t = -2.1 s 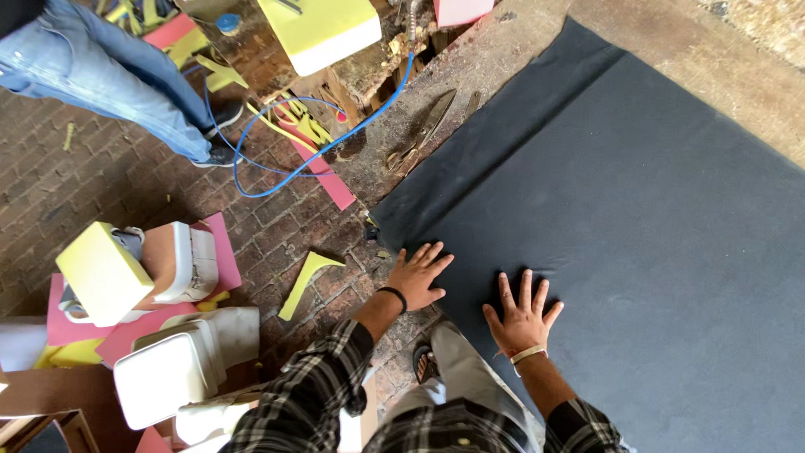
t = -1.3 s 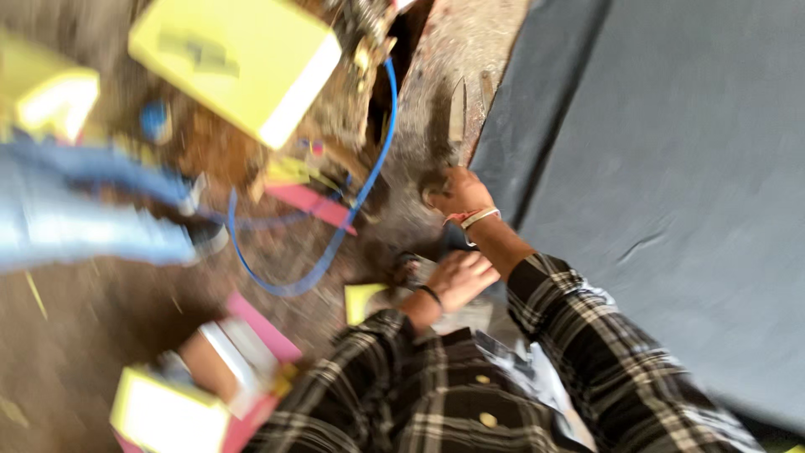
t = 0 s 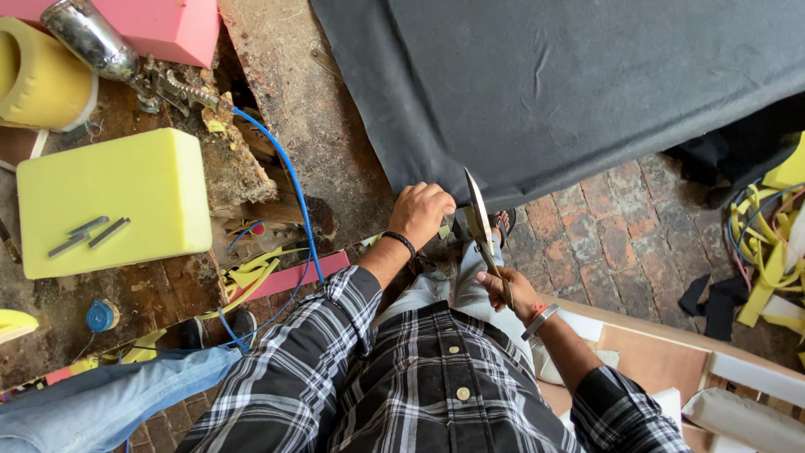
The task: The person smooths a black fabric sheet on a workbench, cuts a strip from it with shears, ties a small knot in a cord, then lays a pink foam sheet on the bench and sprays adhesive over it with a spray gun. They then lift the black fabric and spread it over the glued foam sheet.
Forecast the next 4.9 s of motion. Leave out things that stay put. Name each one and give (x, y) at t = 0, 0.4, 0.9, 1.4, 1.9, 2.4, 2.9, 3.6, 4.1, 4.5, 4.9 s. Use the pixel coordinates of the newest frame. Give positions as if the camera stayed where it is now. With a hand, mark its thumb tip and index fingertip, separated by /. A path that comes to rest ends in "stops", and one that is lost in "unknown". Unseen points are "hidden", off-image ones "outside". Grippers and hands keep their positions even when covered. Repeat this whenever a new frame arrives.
large metal shears: (484, 242) (478, 219) (429, 106) (396, 33) (405, 42) outside outside (754, 173) outside outside outside
black fabric strip: (375, 76) (371, 70) (358, 45) (348, 47) (386, 102) (386, 102) (391, 86) (595, 66) outside outside outside
left hand: (448, 205)/(448, 208) (447, 206)/(447, 209) (433, 214)/(436, 212) (430, 220)/(431, 218) (393, 52)/(367, 15) (399, 60)/(372, 27) (392, 57)/(382, 42) (606, 93)/(619, 78) outside outside outside
right hand: (480, 272)/(488, 287) (479, 243)/(493, 262) (426, 132)/(441, 155) (385, 67)/(404, 90) (413, 89)/(427, 112) outside/(385, 2) (416, 36)/(432, 60) (684, 214)/(674, 240) (794, 331)/(766, 344) outside outside

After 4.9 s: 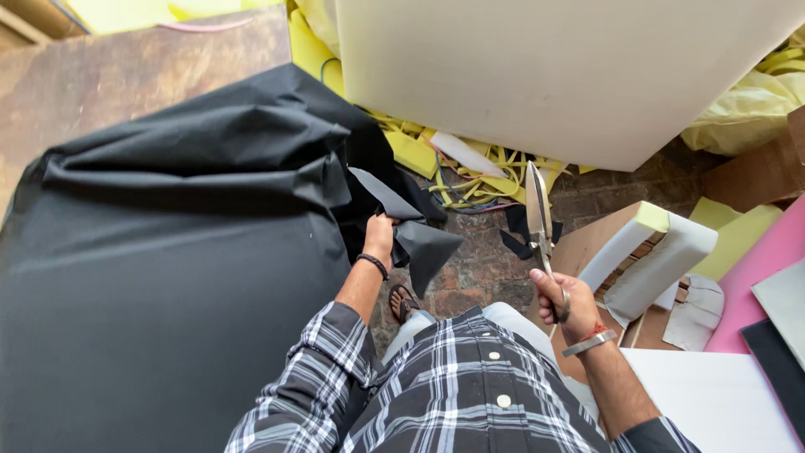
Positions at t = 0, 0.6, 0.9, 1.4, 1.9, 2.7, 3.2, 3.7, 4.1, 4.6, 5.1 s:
large metal shears: (542, 242) (561, 121) (492, 102) (359, 198) (365, 191) (356, 190) (342, 198) (336, 196) (314, 205) (293, 206) (255, 218)
black fabric strip: (413, 233) (508, 103) (507, 61) hidden hidden hidden hidden hidden hidden hidden hidden
crumpled black fabric: (233, 145) (233, 145) (233, 145) (233, 145) (233, 145) (233, 145) (233, 145) (233, 145) (211, 116) (200, 121) (190, 125)
left hand: (395, 206)/(406, 210) (509, 99)/(493, 93) (412, 147)/(403, 149) (322, 260)/(315, 260) (287, 237)/(271, 229) (298, 249)/(273, 233) (293, 257)/(275, 239) (251, 192)/(249, 167) (261, 174)/(267, 171) (261, 168)/(266, 167) (258, 165)/(262, 165)
right hand: (535, 273)/(543, 295) (558, 152)/(566, 171) (506, 130)/(523, 138) (372, 203)/(395, 199) (376, 201)/(403, 193) (376, 203)/(392, 188) (361, 208)/(373, 196) (352, 209)/(366, 194) (327, 218)/(342, 202) (303, 220)/(320, 202) (288, 227)/(301, 212)

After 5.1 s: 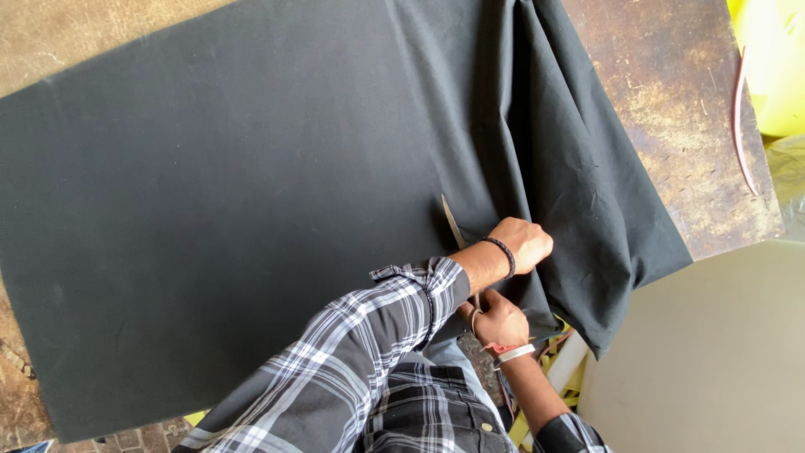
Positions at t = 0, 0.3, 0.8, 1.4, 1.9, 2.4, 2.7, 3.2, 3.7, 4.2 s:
large metal shears: (465, 252) (464, 242) (430, 130) (427, 94) (417, 57) (412, 13) (535, 86) (581, 169) (536, 253) (511, 261)
crumpled black fabric: (579, 189) (578, 182) (560, 138) (510, 62) (510, 62) (510, 62) (559, 120) (633, 173) (559, 239) (559, 239)
black fabric strip: hidden hidden hidden hidden hidden hidden hidden hidden (292, 360) (344, 341)
left hand: (531, 251)/(531, 253) (532, 255)/(533, 259) (556, 278)/(566, 267) (356, 104)/(326, 72) (361, 107)/(331, 74) (361, 107)/(332, 75) (362, 107)/(331, 73) (394, 198)/(360, 165) (462, 278)/(420, 310) (502, 274)/(504, 283)
right hand: (460, 304)/(479, 305) (469, 285)/(483, 289) (416, 158)/(440, 171) (410, 122)/(440, 139) (396, 83)/(429, 101) (397, 40)/(425, 61) (516, 110)/(540, 129) (567, 200)/(581, 214) (560, 279)/(573, 279) (551, 278)/(561, 243)

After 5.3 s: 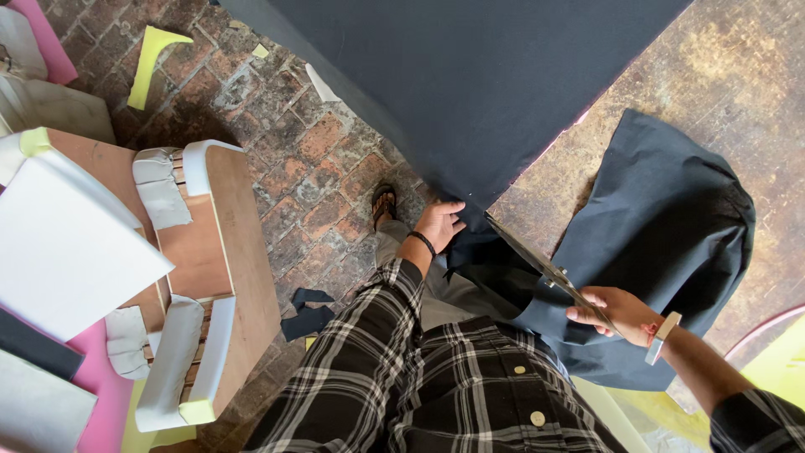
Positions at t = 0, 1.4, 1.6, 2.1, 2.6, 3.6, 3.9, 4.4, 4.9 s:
large metal shears: (553, 276) (493, 205) (465, 176) (375, 89) (389, 105) outside outside outside (257, 28)
black fabric strip: (371, 113) (365, 129) (355, 114) (349, 117) (301, 41) outside outside (129, 5) (86, 22)
left hand: (467, 197)/(455, 183) (459, 221)/(451, 219) (456, 225)/(451, 221) (442, 246)/(438, 239) (376, 121)/(324, 100) (310, 138)/(298, 132) (292, 162)/(268, 161) (230, 168)/(247, 170) (127, 44)/(141, 50)
right hand: (566, 312)/(588, 321) (504, 231)/(521, 245) (472, 196)/(488, 210) (378, 111)/(400, 128) (394, 132)/(414, 143) outside/(266, 15) outside outside (253, 58)/(265, 84)

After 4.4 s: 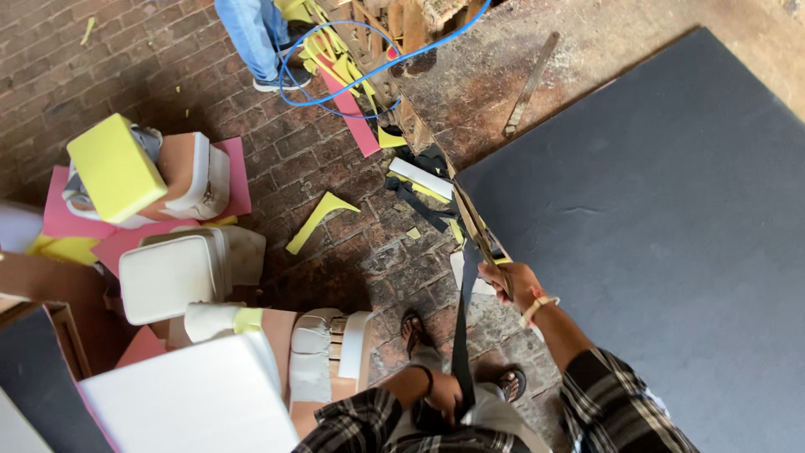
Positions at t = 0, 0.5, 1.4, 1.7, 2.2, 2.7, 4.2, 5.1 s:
large metal shears: (479, 235) (526, 333) outside outside outside outside outside outside
black fabric-covered foam sheet: (673, 252) (673, 252) (673, 252) (673, 252) (688, 286) outside outside (737, 317)
black fabric strip: (462, 327) (440, 350) outside outside hidden hidden hidden hidden
left hand: (456, 437)/(456, 426) (385, 286)/(388, 286) outside (586, 449)/(572, 433) (664, 386)/(649, 382) outside (707, 395)/(760, 372) (590, 294)/(572, 299)
right hand: (480, 266)/(491, 284) (519, 360)/(518, 378) outside outside outside outside outside outside

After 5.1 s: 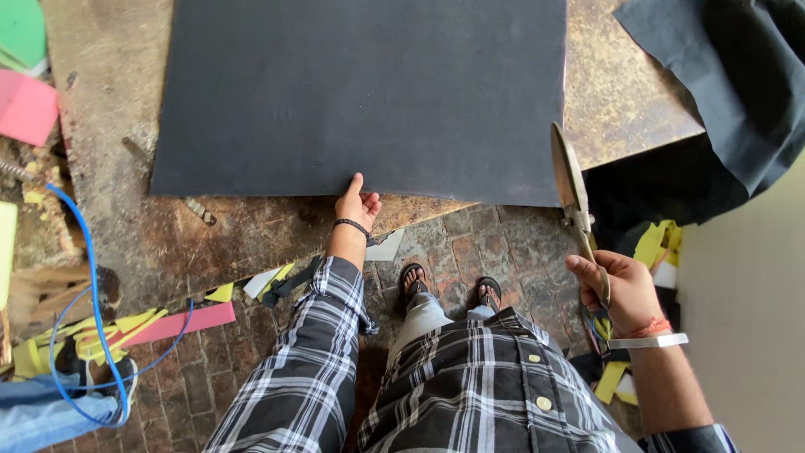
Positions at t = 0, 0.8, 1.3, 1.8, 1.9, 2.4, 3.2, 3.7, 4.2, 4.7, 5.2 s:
large metal shears: (580, 220) (645, 240) (663, 220) (638, 205) (634, 206) (635, 203) (602, 199) (517, 207) (494, 203) (477, 203) (385, 216)
black fabric-covered foam sheet: (365, 76) (463, 116) (587, 131) stops
thin black fabric trimming: hidden hidden hidden hidden hidden hidden (568, 212) (528, 215) (479, 216) (429, 216) (384, 229)
left hand: (360, 165)/(364, 180) (412, 222)/(413, 227) (568, 217)/(567, 217) (584, 211)/(583, 215) (584, 211)/(585, 214) (581, 211)/(580, 215) (590, 208)/(587, 215) (597, 214)/(592, 223) (443, 218)/(441, 220) (443, 214)/(441, 217) (447, 235)/(447, 242)
right hand: (573, 259)/(580, 278) (663, 267)/(674, 276) (704, 233)/(703, 237) (673, 214)/(685, 215) (668, 215)/(682, 213) (664, 211)/(674, 211) (633, 210)/(651, 201) (536, 212)/(554, 206) (516, 215)/(538, 204) (502, 216)/(523, 199) (405, 224)/(423, 220)

